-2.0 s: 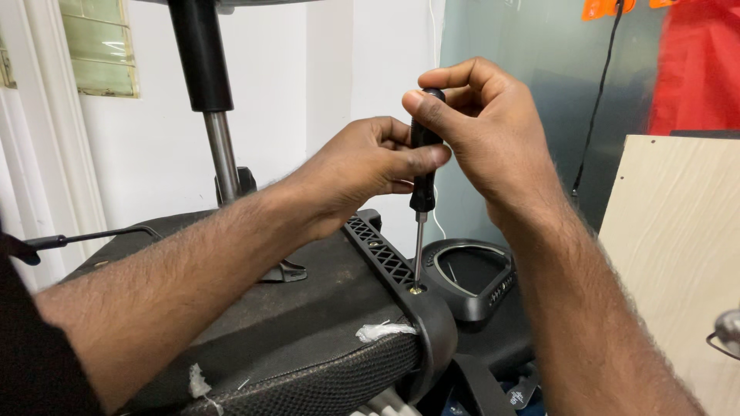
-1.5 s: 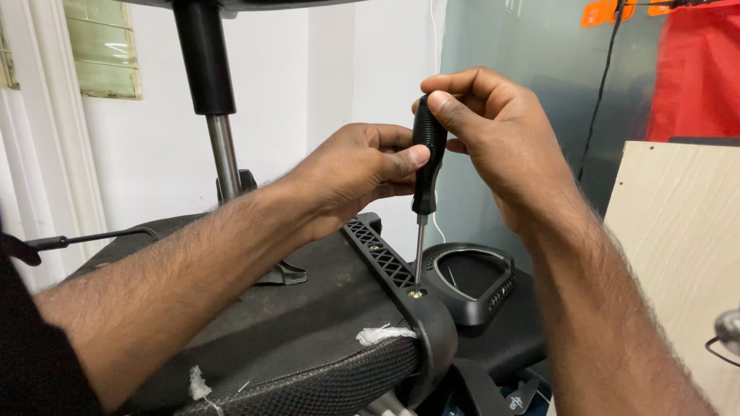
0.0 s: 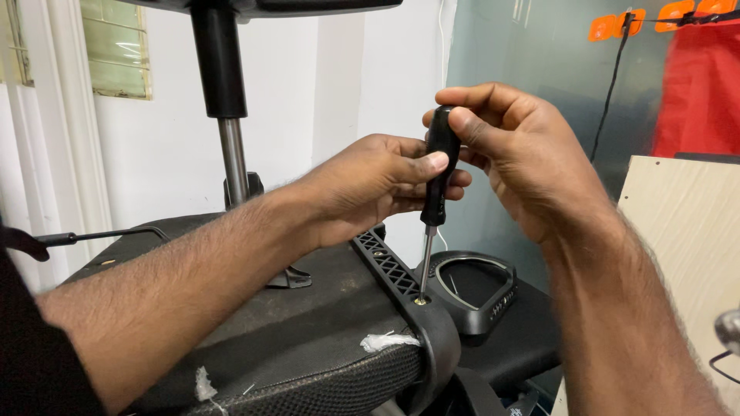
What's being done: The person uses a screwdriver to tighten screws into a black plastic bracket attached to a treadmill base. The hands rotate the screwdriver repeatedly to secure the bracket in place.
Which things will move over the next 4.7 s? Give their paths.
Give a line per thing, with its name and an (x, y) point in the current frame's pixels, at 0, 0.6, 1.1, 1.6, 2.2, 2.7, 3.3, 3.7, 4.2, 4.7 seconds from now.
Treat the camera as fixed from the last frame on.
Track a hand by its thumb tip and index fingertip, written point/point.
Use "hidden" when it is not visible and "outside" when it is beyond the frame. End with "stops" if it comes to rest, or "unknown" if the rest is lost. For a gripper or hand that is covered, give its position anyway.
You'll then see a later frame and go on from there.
left hand: (443, 154)/(458, 165) (443, 146)/(450, 168) (448, 162)/(436, 166) (436, 162)/(444, 164) (434, 155)/(443, 165) (436, 147)/(447, 159) (435, 144)/(448, 155) (446, 168)/(433, 171) (453, 172)/(425, 173) (451, 174)/(424, 170)
right hand: (456, 111)/(439, 102) (441, 111)/(437, 105) (426, 115)/(434, 101) (447, 106)/(426, 97) (442, 104)/(422, 103) (434, 104)/(422, 98) (437, 101)/(421, 100) (419, 111)/(426, 101) (420, 105)/(428, 105) (431, 94)/(421, 104)

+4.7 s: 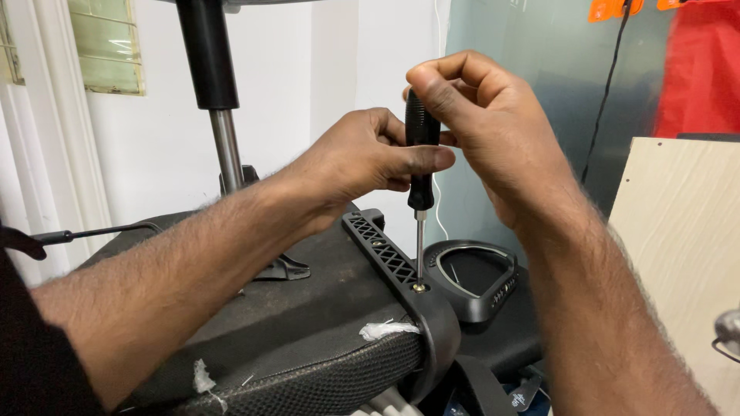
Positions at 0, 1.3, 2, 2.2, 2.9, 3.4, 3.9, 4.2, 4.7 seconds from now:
left hand: (447, 161)/(419, 158) (435, 148)/(432, 155) (426, 143)/(436, 148) (427, 145)/(427, 149) (442, 166)/(421, 170) (432, 154)/(418, 164) (412, 149)/(421, 155) (417, 136)/(423, 150) (402, 148)/(410, 148)
right hand: (424, 79)/(415, 90) (414, 85)/(410, 83) (432, 79)/(416, 84) (426, 78)/(421, 90) (412, 100)/(413, 90) (405, 101)/(404, 91) (415, 88)/(396, 88) (403, 95)/(401, 93) (387, 105)/(393, 91)

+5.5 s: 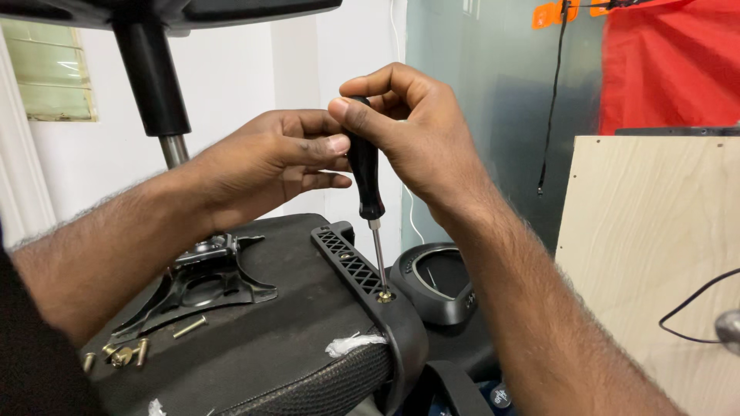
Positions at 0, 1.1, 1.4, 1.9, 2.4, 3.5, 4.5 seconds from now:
left hand: (347, 140)/(363, 141) (372, 143)/(373, 154) (359, 139)/(374, 155) (362, 144)/(363, 157) (370, 152)/(360, 161) (363, 144)/(366, 158) (360, 133)/(377, 146)
right hand: (340, 107)/(348, 97) (352, 100)/(356, 94) (348, 103)/(348, 91) (332, 104)/(341, 93) (334, 107)/(345, 99) (346, 93)/(345, 97) (357, 89)/(337, 91)

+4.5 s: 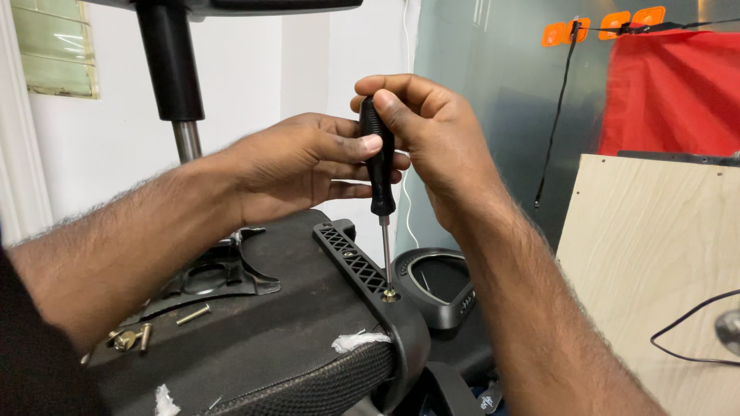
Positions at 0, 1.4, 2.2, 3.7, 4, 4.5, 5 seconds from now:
left hand: (382, 137)/(396, 151) (381, 145)/(382, 160) (400, 170)/(386, 173) (390, 142)/(397, 155) (405, 148)/(397, 156) (397, 160)/(388, 162) (397, 156)/(392, 161)
right hand: (381, 93)/(360, 94) (383, 94)/(367, 90) (366, 98)/(377, 101) (395, 92)/(374, 92) (372, 96)/(377, 95) (373, 98)/(372, 93) (384, 86)/(370, 89)

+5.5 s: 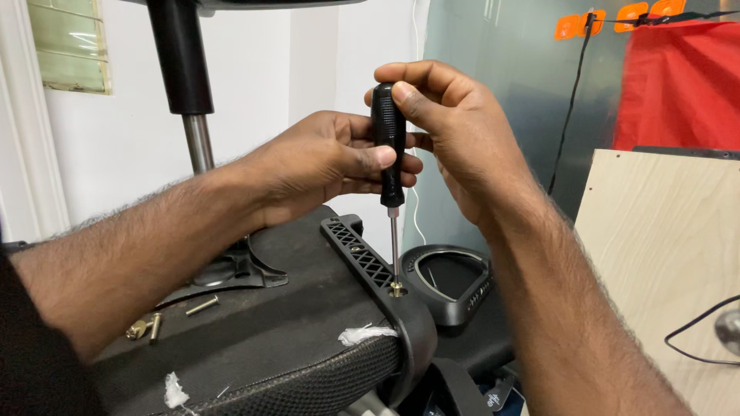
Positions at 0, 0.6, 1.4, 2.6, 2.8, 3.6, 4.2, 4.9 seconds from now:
left hand: (398, 152)/(407, 150) (397, 159)/(406, 151) (399, 159)/(395, 157) (387, 156)/(396, 151) (388, 153)/(394, 153) (402, 163)/(393, 163) (398, 163)/(404, 155) (396, 157)/(401, 150)
right hand: (401, 86)/(381, 83) (400, 84)/(383, 80) (394, 78)/(384, 83) (397, 85)/(381, 82) (385, 80)/(380, 82) (395, 77)/(375, 78) (400, 80)/(377, 77) (397, 84)/(380, 76)

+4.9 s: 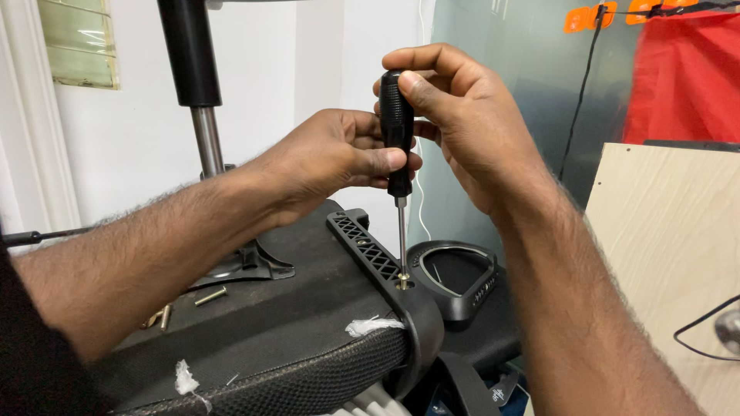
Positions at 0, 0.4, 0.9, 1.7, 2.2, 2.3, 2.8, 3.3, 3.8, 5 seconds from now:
left hand: (403, 151)/(408, 145) (415, 152)/(411, 157) (413, 165)/(402, 163) (416, 170)/(397, 165) (407, 137)/(409, 151) (415, 144)/(403, 152) (403, 152)/(413, 146) (413, 158)/(398, 151) (408, 160)/(403, 160) (419, 166)/(404, 160)
right hand: (406, 77)/(388, 68) (383, 83)/(384, 71) (377, 87)/(385, 74) (383, 82)/(389, 74) (399, 72)/(394, 69) (381, 79)/(391, 72) (411, 76)/(393, 68) (388, 84)/(399, 71) (406, 64)/(392, 69) (387, 78)/(390, 67)

